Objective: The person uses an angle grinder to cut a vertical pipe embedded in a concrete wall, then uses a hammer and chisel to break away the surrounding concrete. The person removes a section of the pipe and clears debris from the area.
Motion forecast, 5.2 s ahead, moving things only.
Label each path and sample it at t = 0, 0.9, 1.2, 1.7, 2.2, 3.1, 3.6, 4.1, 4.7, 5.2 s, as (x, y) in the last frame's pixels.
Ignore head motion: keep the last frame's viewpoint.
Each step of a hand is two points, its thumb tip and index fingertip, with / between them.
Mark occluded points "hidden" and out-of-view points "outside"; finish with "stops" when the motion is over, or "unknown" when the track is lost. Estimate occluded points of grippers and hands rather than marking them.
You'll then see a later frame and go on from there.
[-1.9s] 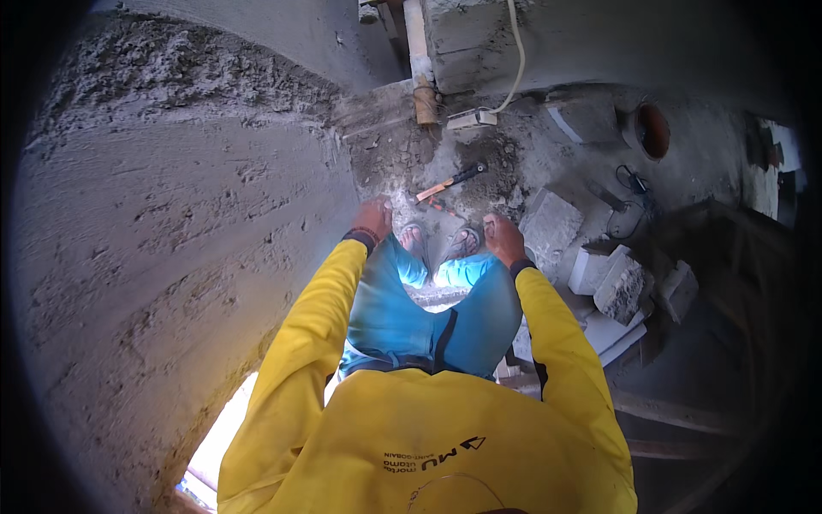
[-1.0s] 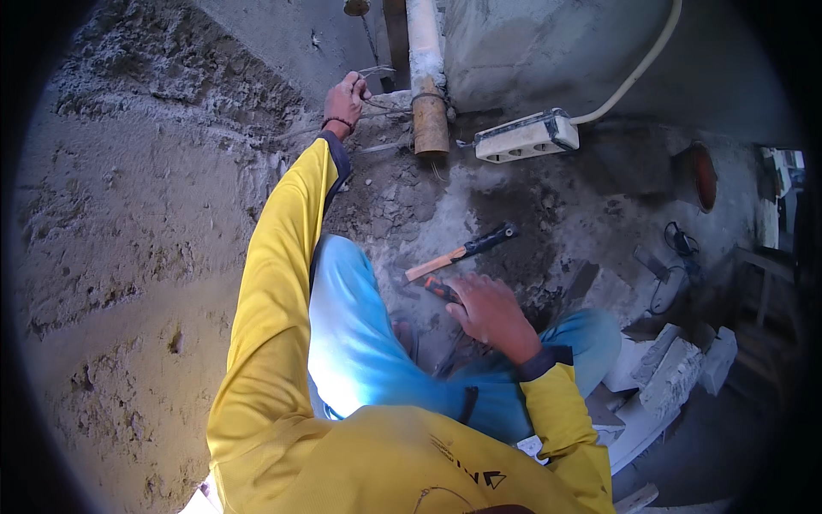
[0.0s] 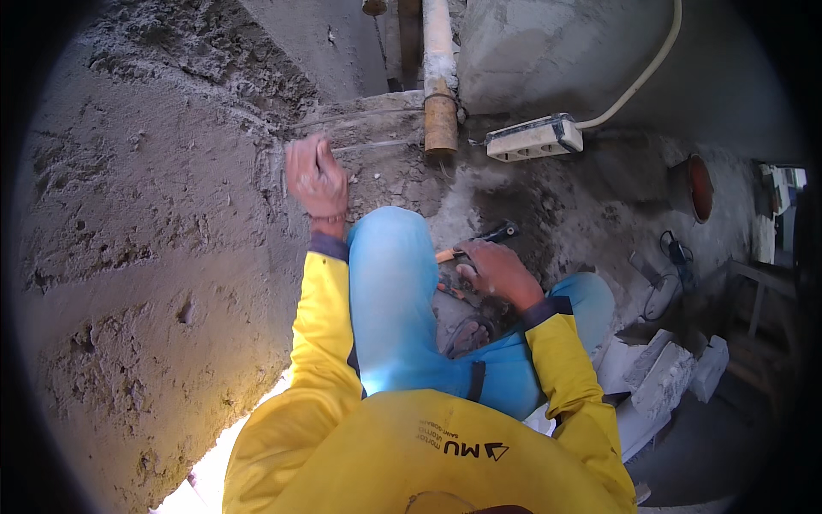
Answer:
blue corded angle grinder: (679, 261) (679, 261) (679, 261) (679, 261) (679, 261) (679, 291) (674, 338) (513, 280) (407, 203) (398, 208)
left hand: (322, 137)/(323, 139) (364, 201)/(361, 184) (366, 165)/(358, 144) (355, 159)/(345, 132) (343, 167)/(328, 140) (354, 168)/(344, 148) (550, 266)/(542, 262) (519, 263)/(508, 251) (374, 176)/(378, 173) (350, 171)/(358, 171)
right hand: (462, 270)/(462, 248) (454, 224)/(457, 224) (518, 248)/(518, 233) (572, 334)/(570, 332) (659, 269)/(658, 271) (675, 286)/(685, 282) (674, 381)/(667, 356) (540, 333)/(538, 323) (556, 247)/(543, 259) (668, 324)/(665, 326)

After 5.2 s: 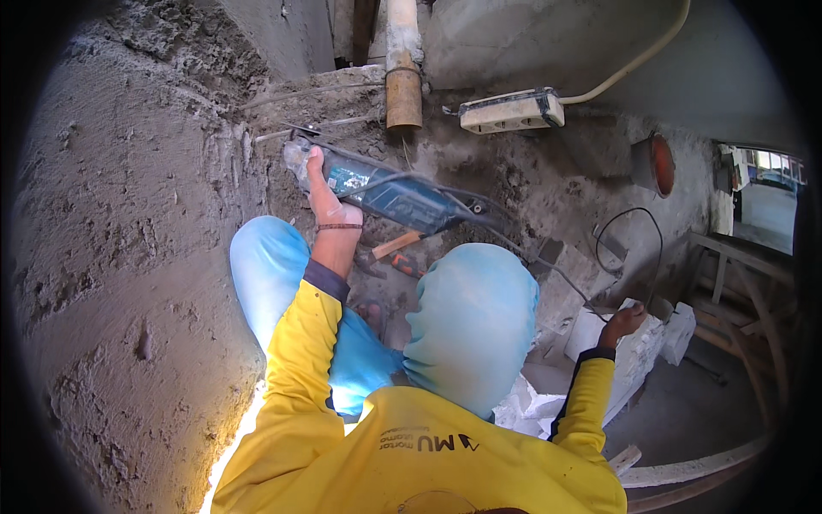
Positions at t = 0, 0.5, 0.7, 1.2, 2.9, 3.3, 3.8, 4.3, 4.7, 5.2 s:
blue corded angle grinder: (372, 188) (395, 194) (380, 183) (391, 180) (415, 196) (444, 205) (426, 202) (361, 206) (362, 235) (399, 225)
left hand: (318, 148)/(325, 148) (389, 151)/(385, 144) (386, 150)/(348, 144) (389, 148)/(358, 147) (422, 208)/(387, 177) (430, 203)/(401, 174) (406, 207)/(406, 190) (331, 172)/(354, 169) (339, 201)/(363, 208) (402, 210)/(393, 200)
right hand: (640, 302)/(637, 303) (460, 208)/(442, 209) (485, 199)/(485, 218) (466, 273)/(465, 267) (437, 209)/(449, 198) (522, 164)/(514, 166) (566, 300)/(566, 300) (595, 280)/(595, 280) (590, 261)/(591, 264) (612, 272)/(613, 274)

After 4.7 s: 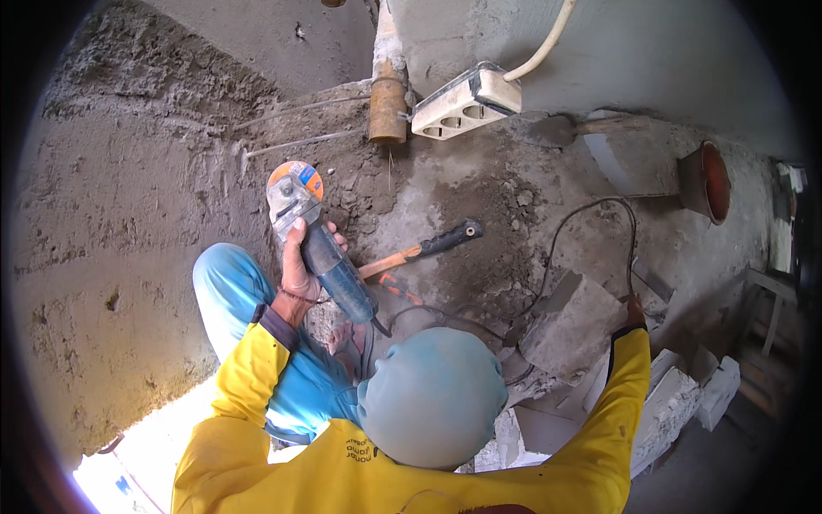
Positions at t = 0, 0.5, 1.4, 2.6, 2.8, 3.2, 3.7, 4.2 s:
blue corded angle grinder: (320, 249) (350, 241) (395, 228) (280, 286) (241, 307) (241, 307) (390, 239) (365, 240)
white power strip: (464, 104) (464, 104) (464, 104) (485, 135) (478, 136) (478, 133) (445, 80) (445, 80)
left hand: (296, 216)/(330, 223) (360, 226)/(362, 216) (434, 249)/(409, 226) (467, 159)/(464, 135) (467, 170)/(465, 139) (483, 182)/(477, 144) (423, 264)/(395, 239) (412, 257)/(385, 248)
right hand: (631, 293)/(633, 296) (653, 308)/(654, 310) (694, 299)/(695, 275) (485, 184)/(502, 167) (485, 182)/(503, 171) (489, 175)/(509, 166) (525, 220)/(541, 197) (516, 230)/(515, 225)

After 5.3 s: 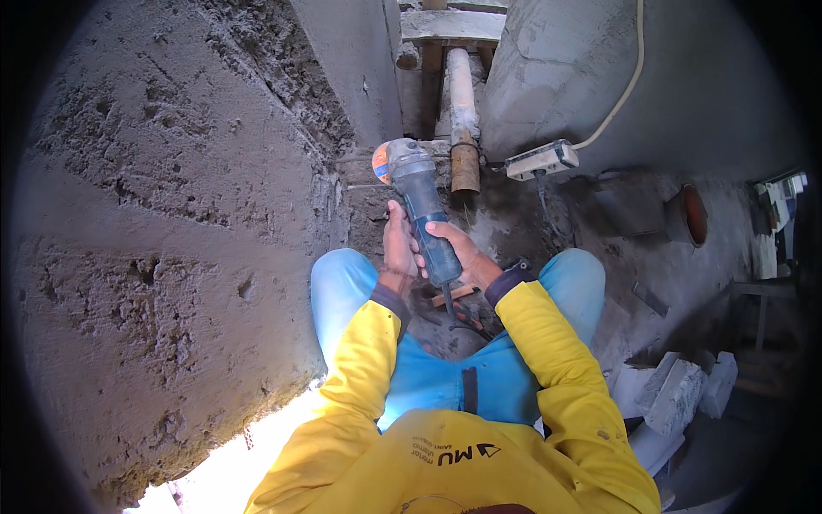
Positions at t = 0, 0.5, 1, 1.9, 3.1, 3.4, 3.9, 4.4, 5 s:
blue corded angle grinder: (423, 208) (421, 215) (414, 168) (411, 171) (435, 163) stops
left hand: (389, 200)/(422, 202) (381, 195)/(422, 203) (386, 156)/(414, 164) (371, 151)/(418, 159) (437, 170)/(434, 180) (439, 170)/(435, 181) (441, 170)/(436, 183) (448, 172)/(435, 184) (455, 171)/(436, 181)
right hand: (427, 228)/(414, 233) (424, 234)/(411, 240) (410, 193)/(429, 181) (407, 195)/(406, 182) (428, 189)/(448, 178) (429, 189)/(449, 178) stops

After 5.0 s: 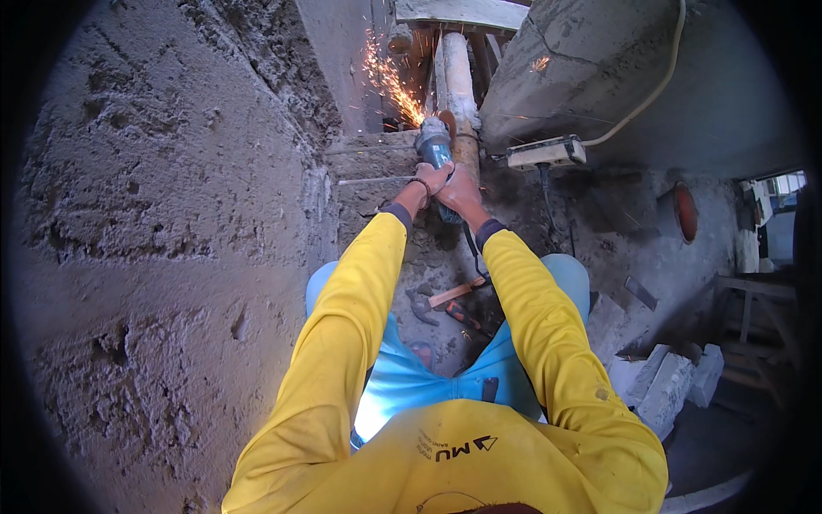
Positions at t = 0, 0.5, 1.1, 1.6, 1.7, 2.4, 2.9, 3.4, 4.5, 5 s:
blue corded angle grinder: (438, 154) (440, 153) (443, 153) (443, 153) (441, 153) (442, 155) (438, 160) (462, 163) (433, 188) (428, 186)
left hand: (452, 161)/(430, 170) (452, 160)/(428, 170) (456, 160)/(428, 169) (458, 158)/(432, 171) (457, 159)/(430, 170) (459, 161)/(429, 170) (455, 167)/(427, 177) (485, 177)/(453, 180) (446, 194)/(426, 205) (445, 193)/(424, 206)
right hand: (428, 181)/(451, 171) (428, 180)/(452, 172) (430, 182)/(453, 171) (432, 181)/(453, 170) (432, 182)/(453, 171) (431, 182)/(454, 170) (432, 186)/(451, 174) (466, 195)/(484, 179) (434, 217)/(451, 206) (431, 218)/(451, 205)

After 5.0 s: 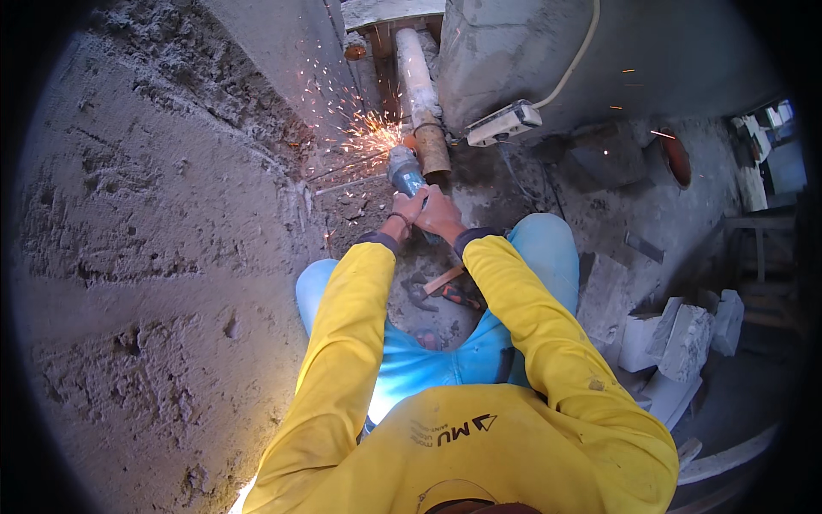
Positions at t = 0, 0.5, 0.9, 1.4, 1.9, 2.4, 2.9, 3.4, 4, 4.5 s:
blue corded angle grinder: (410, 181) (419, 179) (423, 179) (421, 177) (433, 176) (421, 177) stops
left hand: (428, 185)/(412, 200) (437, 185)/(417, 198) (442, 182)/(412, 195) (442, 181)/(415, 196) (441, 185)/(410, 196) (444, 180)/(410, 196) stops

